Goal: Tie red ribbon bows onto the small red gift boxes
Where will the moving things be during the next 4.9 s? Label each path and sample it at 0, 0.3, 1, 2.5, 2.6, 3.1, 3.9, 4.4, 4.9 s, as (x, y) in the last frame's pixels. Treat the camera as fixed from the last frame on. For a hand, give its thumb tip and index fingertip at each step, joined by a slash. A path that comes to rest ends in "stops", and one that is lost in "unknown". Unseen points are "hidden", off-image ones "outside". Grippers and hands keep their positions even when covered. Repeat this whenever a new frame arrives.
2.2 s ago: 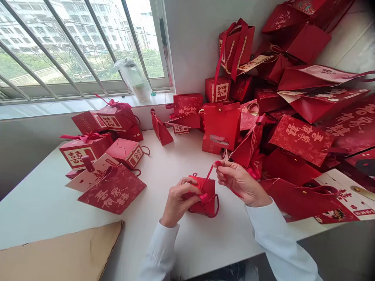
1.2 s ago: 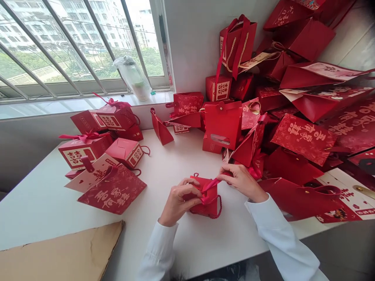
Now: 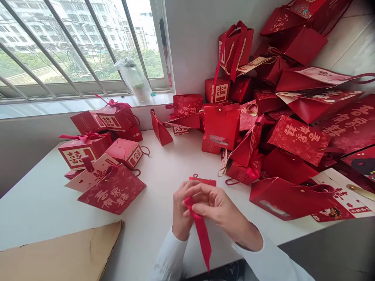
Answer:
small red gift box: (203, 187) (204, 196) (202, 195) (202, 196) (202, 195) (202, 194) (201, 194) (202, 194) (205, 195)
red satin ribbon: (197, 219) (204, 196) (202, 190) stops
left hand: (204, 194)/(203, 191) (202, 188)/(202, 191) (201, 188)/(203, 188) (194, 187)/(195, 176) (195, 188)/(196, 175) (198, 185)/(197, 172) (204, 185)/(196, 171) (202, 186)/(198, 172) (200, 186)/(195, 169)
right hand: (191, 206)/(187, 197) (214, 209)/(210, 205) (207, 191)/(208, 196) (209, 190)/(210, 195) (208, 190)/(210, 195) (207, 188)/(208, 193) (208, 188)/(210, 192) (208, 188)/(207, 187) (209, 182)/(202, 181)

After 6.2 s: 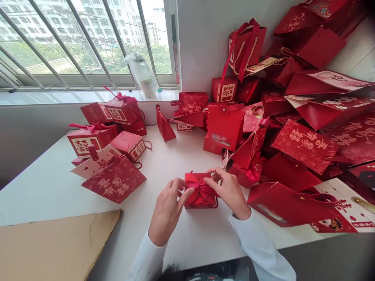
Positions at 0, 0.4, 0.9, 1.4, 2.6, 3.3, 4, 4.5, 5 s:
left hand: (192, 188)/(189, 193) (189, 187)/(186, 195) (185, 195)/(189, 205) (193, 198)/(192, 190) (193, 190)/(198, 195) (197, 188)/(202, 190) (193, 191)/(199, 190) (189, 191)/(196, 189) (187, 193)/(189, 192)
right hand: (206, 178)/(206, 176) (206, 180)/(204, 174) (207, 176)/(206, 168) (205, 181)/(205, 172) (206, 178)/(207, 167) (205, 180)/(208, 168) (203, 180)/(206, 168) (199, 182)/(198, 173) (202, 180)/(200, 171)

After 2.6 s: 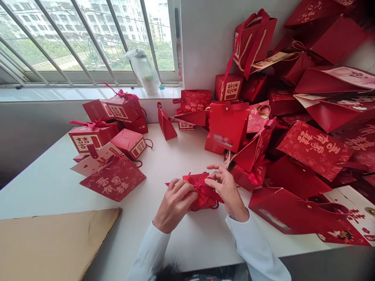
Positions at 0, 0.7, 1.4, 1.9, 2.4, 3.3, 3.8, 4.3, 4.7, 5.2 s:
small red gift box: (200, 193) (199, 194) (196, 194) stops
red satin ribbon: (200, 187) (200, 185) (198, 186) (194, 187) (192, 190) stops
left hand: (191, 192)/(197, 198) (196, 191)/(201, 192) (191, 194)/(197, 192) (187, 193)/(194, 191) (185, 196)/(187, 194) (194, 186)/(190, 181) (192, 186)/(190, 180) (185, 178)/(188, 182) (183, 179)/(185, 181) (180, 182)/(183, 187)
right hand: (205, 180)/(207, 169) (205, 182)/(208, 169) (202, 182)/(206, 170) (198, 184)/(198, 175) (202, 183)/(200, 173) (202, 182)/(207, 173) (197, 180)/(201, 175) (200, 185)/(203, 176) (204, 182)/(210, 174) (205, 184)/(212, 179)

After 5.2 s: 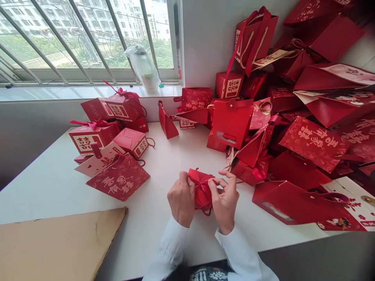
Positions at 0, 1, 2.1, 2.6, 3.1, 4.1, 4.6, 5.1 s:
small red gift box: (202, 190) (200, 190) (203, 191) (201, 191) (203, 192) (198, 178) stops
red satin ribbon: (202, 186) (203, 190) (203, 184) (201, 185) (202, 187) (197, 173) stops
left hand: (186, 179)/(189, 183) (197, 181)/(186, 168) (194, 172)/(192, 167) (189, 180)/(183, 175) (190, 196)/(189, 205) (188, 171)/(193, 164) (187, 165)/(193, 160) (186, 165)/(190, 162)
right hand: (212, 180)/(219, 174) (211, 178)/(216, 171) (211, 170)/(212, 162) (213, 169)/(216, 162) (204, 211)/(214, 162) (207, 166)/(204, 160) (204, 164)/(201, 161) (207, 161)/(208, 157)

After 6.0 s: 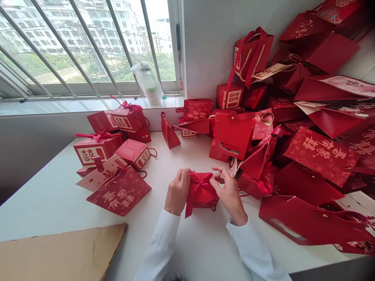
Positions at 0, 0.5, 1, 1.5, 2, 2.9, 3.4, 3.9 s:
left hand: (188, 176)/(192, 176) (191, 176)/(191, 173) (192, 175)/(194, 175) (188, 176)/(192, 176) (183, 176)/(191, 175) (201, 184)/(201, 186) (203, 181)/(202, 183) (213, 206)/(204, 201)
right hand: (212, 178)/(212, 170) (213, 177)/(212, 171) (212, 175)/(209, 176) (217, 180)/(213, 184) (217, 180)/(214, 184) (209, 194)/(210, 182) (211, 182)/(207, 177) (213, 179)/(205, 179)

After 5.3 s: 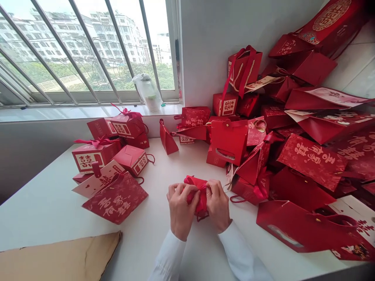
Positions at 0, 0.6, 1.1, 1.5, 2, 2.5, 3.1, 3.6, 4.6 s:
small red gift box: (199, 197) (197, 197) (196, 197) (197, 197) (197, 197) (196, 197) (193, 200) (194, 201) (199, 208)
red satin ribbon: (200, 190) (198, 189) (197, 189) (199, 190) (199, 190) (200, 189) (192, 194) (192, 192) (197, 200)
left hand: (197, 191)/(199, 191) (195, 191)/(198, 194) (195, 191)/(197, 193) (194, 192)/(196, 194) (194, 192)/(197, 194) (194, 193)/(196, 195) (188, 177)/(186, 178) (188, 176)/(183, 184) (188, 225)/(181, 225)
right hand: (210, 187)/(204, 186) (204, 186)/(201, 180) (204, 186)/(201, 191) (205, 186)/(203, 192) (209, 183)/(205, 186) (209, 185)/(204, 188) (213, 185)/(215, 180) (208, 184)/(209, 179) (211, 209)/(212, 200)

